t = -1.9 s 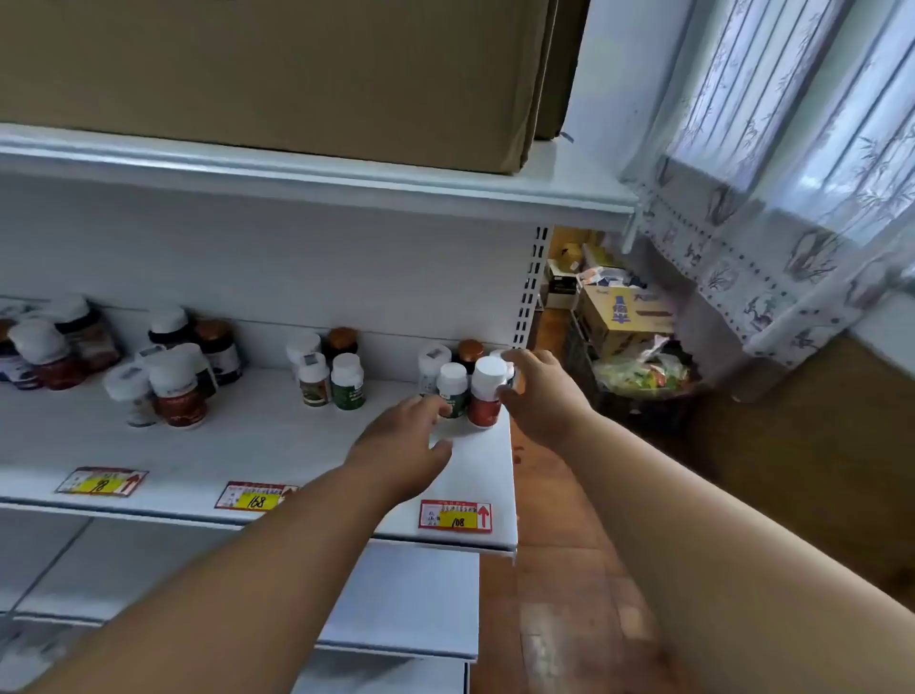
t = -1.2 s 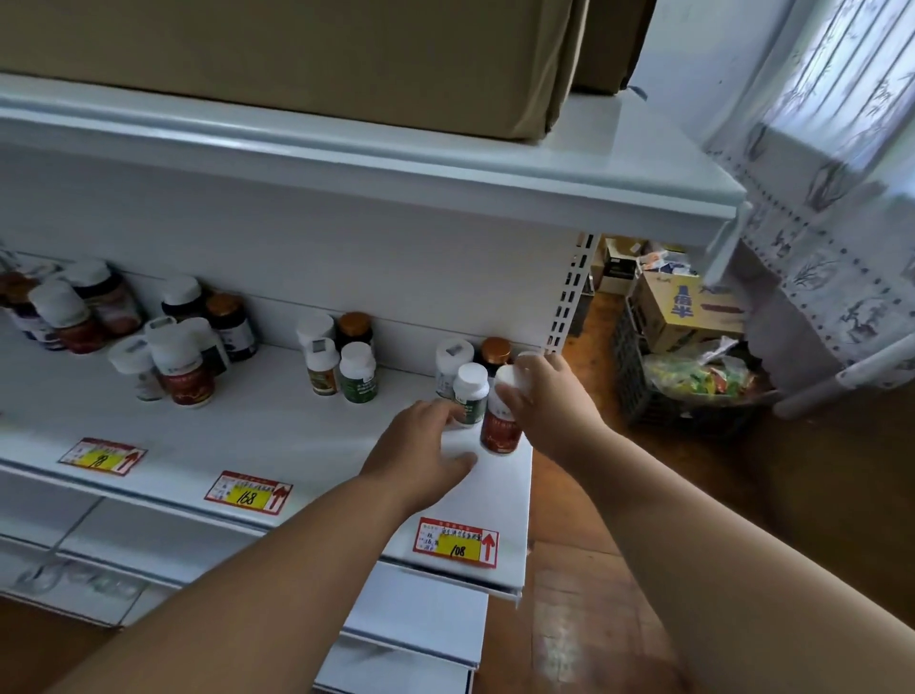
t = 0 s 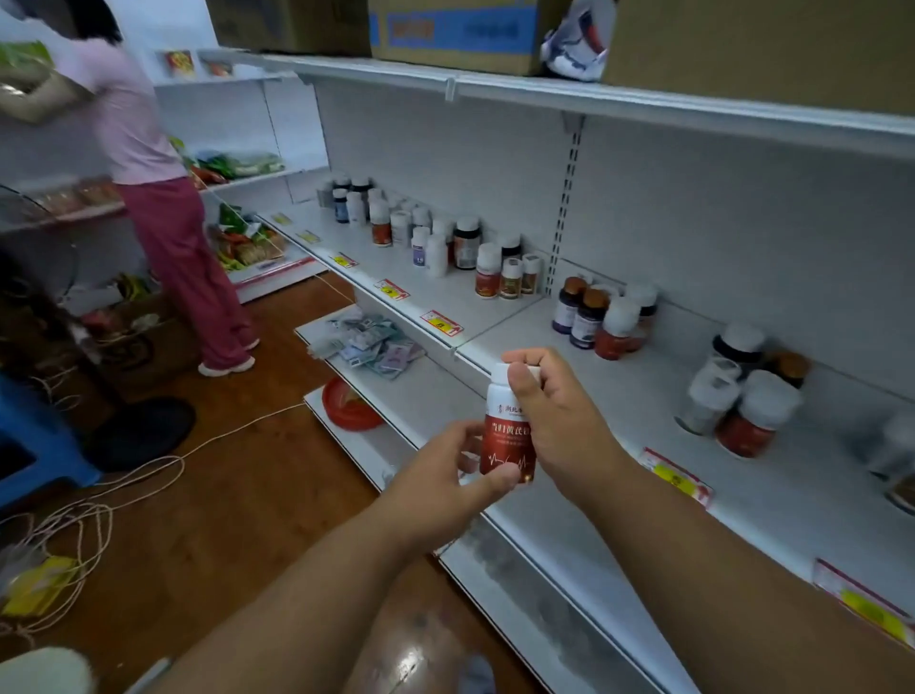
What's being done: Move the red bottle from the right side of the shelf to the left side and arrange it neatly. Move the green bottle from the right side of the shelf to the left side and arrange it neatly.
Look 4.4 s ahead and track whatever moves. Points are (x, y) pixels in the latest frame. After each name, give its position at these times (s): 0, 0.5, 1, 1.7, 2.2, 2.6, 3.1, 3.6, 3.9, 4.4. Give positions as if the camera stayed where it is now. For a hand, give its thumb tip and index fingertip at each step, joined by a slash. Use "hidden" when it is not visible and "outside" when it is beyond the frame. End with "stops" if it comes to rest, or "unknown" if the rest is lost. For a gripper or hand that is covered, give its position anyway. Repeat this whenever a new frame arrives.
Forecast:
red-label bottle with white cap: (509, 425) (406, 297) (382, 266) (376, 234) (367, 226) (363, 214) hidden hidden hidden hidden
left hand: (520, 467)/(496, 425) (401, 324)/(399, 308) (377, 302)/(395, 290) (386, 282)/(388, 270) (379, 272)/(389, 260) (377, 234)/(393, 223) (534, 315)/(553, 307) (737, 493)/(762, 494) outside outside
right hand: (510, 364)/(503, 363) (410, 263)/(409, 266) (403, 256)/(406, 251) (381, 239)/(394, 230) (375, 236)/(397, 226) (416, 236)/(419, 235) (577, 306)/(592, 300) (834, 532)/(885, 543) outside outside

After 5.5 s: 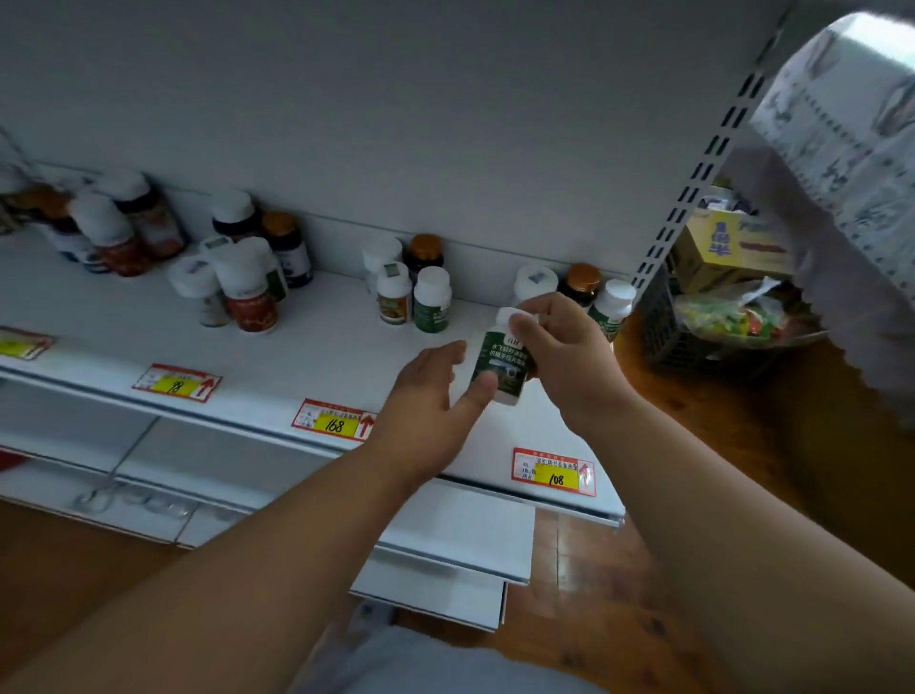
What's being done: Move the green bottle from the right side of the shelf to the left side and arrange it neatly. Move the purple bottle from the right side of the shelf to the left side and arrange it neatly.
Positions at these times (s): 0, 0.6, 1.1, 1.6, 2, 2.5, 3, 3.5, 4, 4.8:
green-label bottle with white cap: (503, 358) (315, 355) (306, 358) (306, 356) (305, 355) (305, 355) (305, 355) (314, 363) (317, 353) (301, 352)
green-label bottle with white cap: (610, 309) (610, 309) (610, 309) (610, 309) (610, 309) (601, 317) (460, 336) (336, 366) (344, 363) (345, 360)
purple bottle with orange cap: (578, 289) (578, 289) (578, 289) (578, 289) (578, 289) (578, 289) (578, 289) (578, 289) (578, 289) (566, 306)
left hand: (493, 368)/(466, 341) (318, 406)/(304, 343) (309, 398)/(305, 339) (369, 341)/(358, 262) (561, 354)/(537, 288) (579, 351)/(553, 298) (432, 345)/(421, 296) (298, 376)/(318, 322) (299, 381)/(306, 323) (517, 339)/(510, 291)
right hand: (513, 315)/(514, 316) (307, 350)/(322, 332) (292, 359)/(314, 342) (418, 302)/(433, 293) (575, 329)/(590, 295) (599, 316)/(610, 295) (464, 286)/(473, 290) (323, 362)/(339, 344) (328, 356)/(344, 323) (575, 304)/(576, 269)

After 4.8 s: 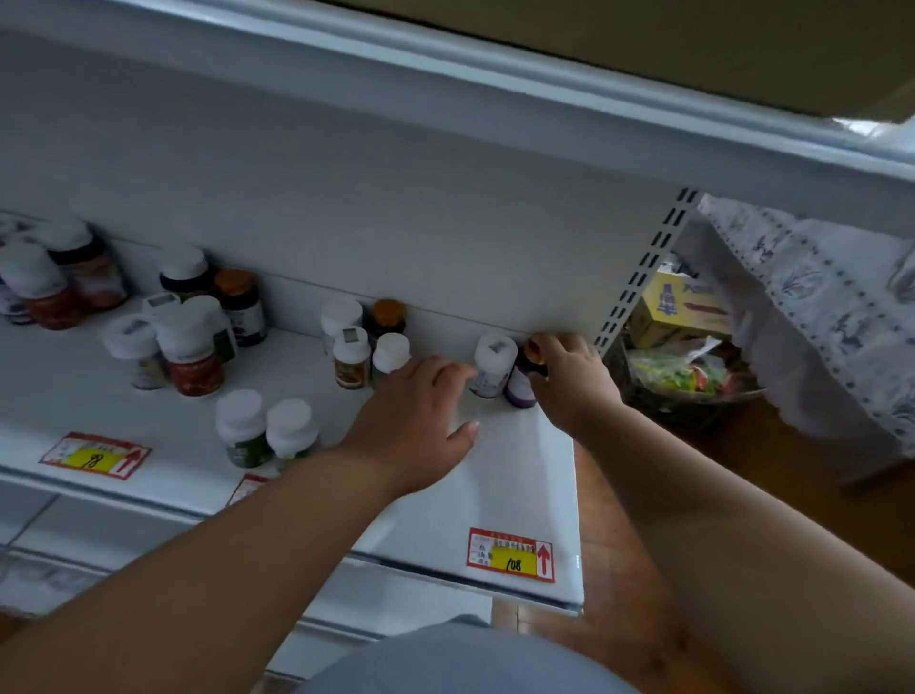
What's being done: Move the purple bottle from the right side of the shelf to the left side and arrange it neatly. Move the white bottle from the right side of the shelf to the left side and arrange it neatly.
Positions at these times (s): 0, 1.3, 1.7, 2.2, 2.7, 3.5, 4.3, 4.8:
purple bottle with orange cap: (526, 375) (103, 485) (59, 394) (65, 392) (48, 382) stops
wide white bottle: (492, 365) (492, 365) (492, 365) (492, 365) (492, 365) (492, 365) (491, 364) (488, 416)
left hand: (477, 416)/(471, 365) (65, 560)/(84, 468) (43, 441)/(44, 368) (55, 434)/(86, 367) (25, 424)/(40, 359) (214, 470)/(228, 394) (448, 416)/(433, 358) (466, 457)/(437, 386)
right hand: (535, 374)/(536, 339) outside/(81, 418) outside/(31, 342) (8, 371)/(34, 343) outside/(35, 313) (259, 459)/(293, 431) (484, 380)/(490, 348) (485, 374)/(482, 381)

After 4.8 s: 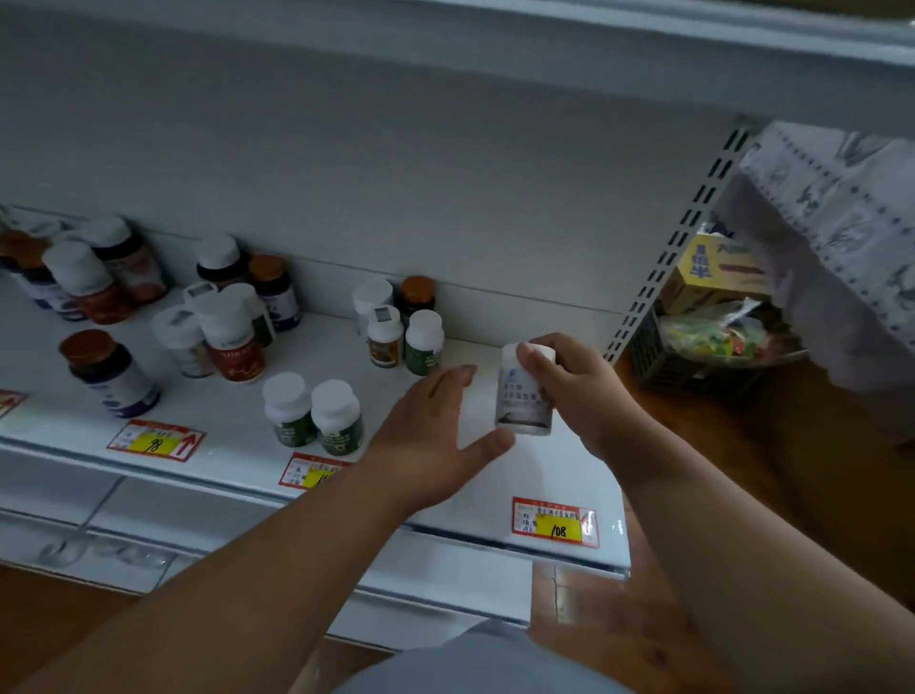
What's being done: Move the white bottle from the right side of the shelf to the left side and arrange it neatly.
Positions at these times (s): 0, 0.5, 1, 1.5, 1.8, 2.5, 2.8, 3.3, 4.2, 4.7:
wide white bottle: (526, 389) (511, 448) stops
green-label bottle with white cap: (423, 342) (423, 342) (423, 342) (423, 342) (420, 347) (379, 426) stops
small bottle with orange-brown label: (385, 336) (385, 336) (385, 336) (385, 336) (385, 336) (385, 336) (385, 334) (380, 342) outside outside
left hand: (508, 429)/(473, 361) (528, 505)/(498, 418) (527, 501)/(488, 420) (429, 414)/(404, 345) (359, 401)/(356, 345) (352, 428)/(358, 376) (340, 400)/(348, 332) (290, 365)/(288, 315) outside outside
right hand: (523, 347)/(519, 354) (503, 448)/(518, 427) (507, 472)/(523, 435) (441, 337)/(438, 315) (413, 331)/(420, 306) (357, 422)/(375, 376) (368, 318)/(380, 299) (355, 327)/(365, 307) outside outside

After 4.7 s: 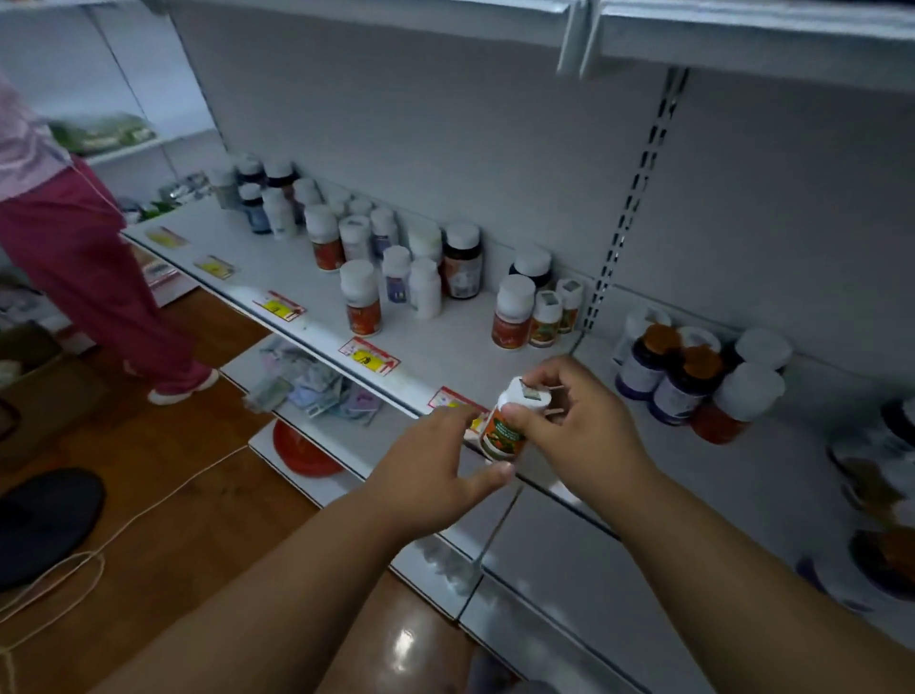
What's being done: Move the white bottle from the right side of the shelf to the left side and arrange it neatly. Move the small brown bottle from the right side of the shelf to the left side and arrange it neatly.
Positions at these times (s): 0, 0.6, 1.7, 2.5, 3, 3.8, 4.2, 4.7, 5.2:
small bottle with orange-brown label: (512, 421) (452, 349) stops
red-label bottle with white cap: outside outside outside outside outside (464, 543) (310, 394) (387, 299) (390, 309)
left hand: (513, 464)/(493, 406) (451, 379)/(440, 354) (576, 467)/(591, 396) outside outside (463, 692)/(436, 543) (312, 439)/(303, 388) (343, 308)/(344, 264) (341, 306)/(367, 271)
right hand: (504, 408)/(522, 387) (433, 344)/(453, 332) (622, 426)/(646, 417) outside outside (423, 512)/(449, 480) (255, 371)/(285, 339) (361, 281)/(375, 261) (367, 307)/(384, 277)

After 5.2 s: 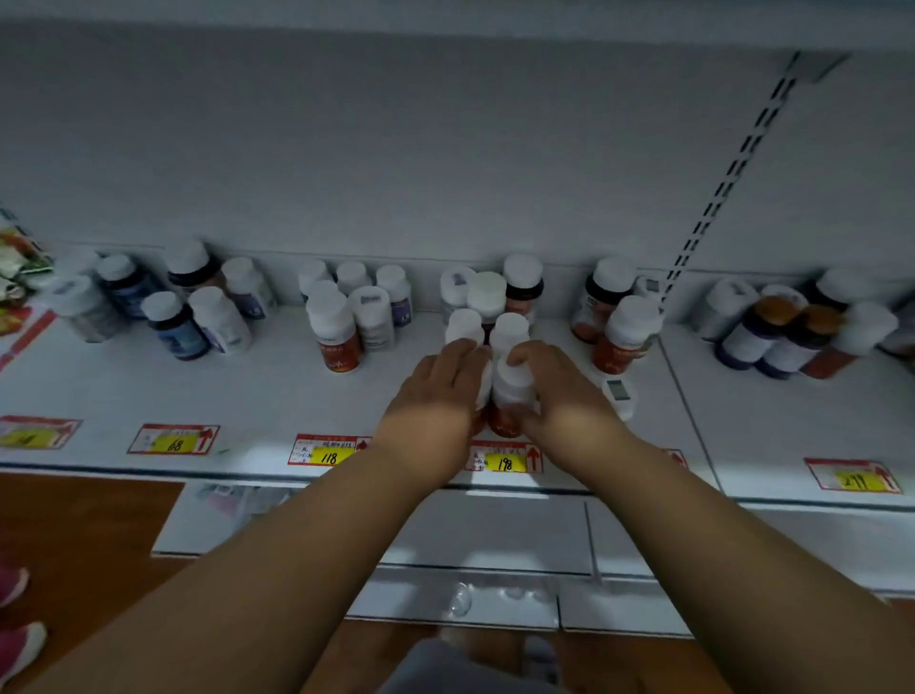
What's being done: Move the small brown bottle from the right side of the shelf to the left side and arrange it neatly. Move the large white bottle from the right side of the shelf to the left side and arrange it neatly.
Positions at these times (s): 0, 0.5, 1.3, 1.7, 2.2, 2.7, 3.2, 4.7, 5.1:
red-label bottle with white cap: (479, 393) hidden hidden hidden hidden hidden outside hidden hidden
left hand: (461, 420)/(471, 361) (483, 415)/(489, 343) outside outside outside outside outside outside outside
right hand: (506, 407)/(507, 361) (530, 387)/(541, 339) outside outside outside outside outside outside outside

